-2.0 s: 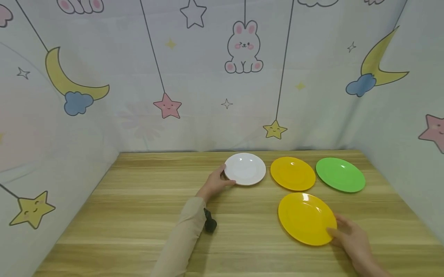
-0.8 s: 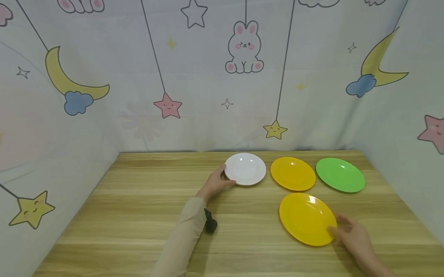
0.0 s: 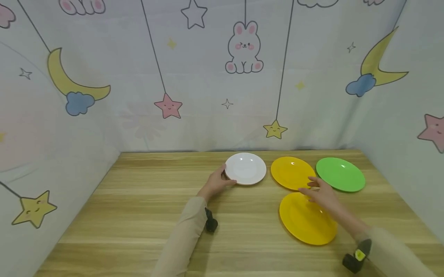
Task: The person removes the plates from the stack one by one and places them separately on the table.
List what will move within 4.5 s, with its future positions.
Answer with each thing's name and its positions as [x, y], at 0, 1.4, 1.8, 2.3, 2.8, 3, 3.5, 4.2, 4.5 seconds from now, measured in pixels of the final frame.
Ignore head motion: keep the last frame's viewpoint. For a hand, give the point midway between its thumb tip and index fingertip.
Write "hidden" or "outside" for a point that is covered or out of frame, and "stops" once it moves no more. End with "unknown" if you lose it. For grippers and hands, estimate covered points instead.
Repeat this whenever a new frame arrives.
right hand: [298, 182] [256, 169] [257, 169] stops

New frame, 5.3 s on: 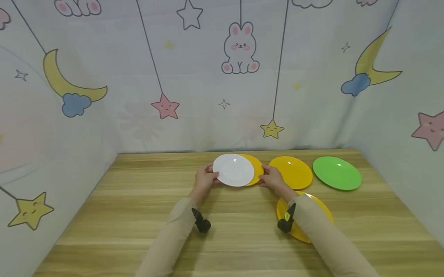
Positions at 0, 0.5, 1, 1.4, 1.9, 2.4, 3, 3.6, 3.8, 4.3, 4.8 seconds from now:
white plate: [234, 170] [221, 166] [208, 165] [202, 166] [198, 169] [200, 172] stops
left hand: [213, 168] [201, 166] [189, 167] [182, 168] [179, 171] [179, 174] [180, 176] [180, 178] [180, 177] [177, 174] [185, 167]

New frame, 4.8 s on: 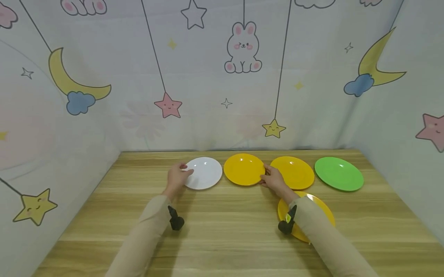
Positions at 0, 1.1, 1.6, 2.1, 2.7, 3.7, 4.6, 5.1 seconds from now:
left hand: [187, 166] [216, 165] [221, 167] [223, 169] [225, 171] [226, 171] [225, 168] [224, 167]

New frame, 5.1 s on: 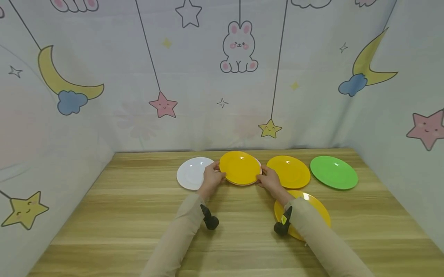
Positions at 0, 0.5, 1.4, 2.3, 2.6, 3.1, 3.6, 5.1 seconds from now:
yellow plate: [240, 168] [234, 166] [223, 164] [200, 162] [192, 162] [182, 166] [166, 169] [153, 176]
left hand: [220, 167] [214, 165] [202, 163] [179, 163] [171, 164] [160, 169] [145, 174] [132, 183]

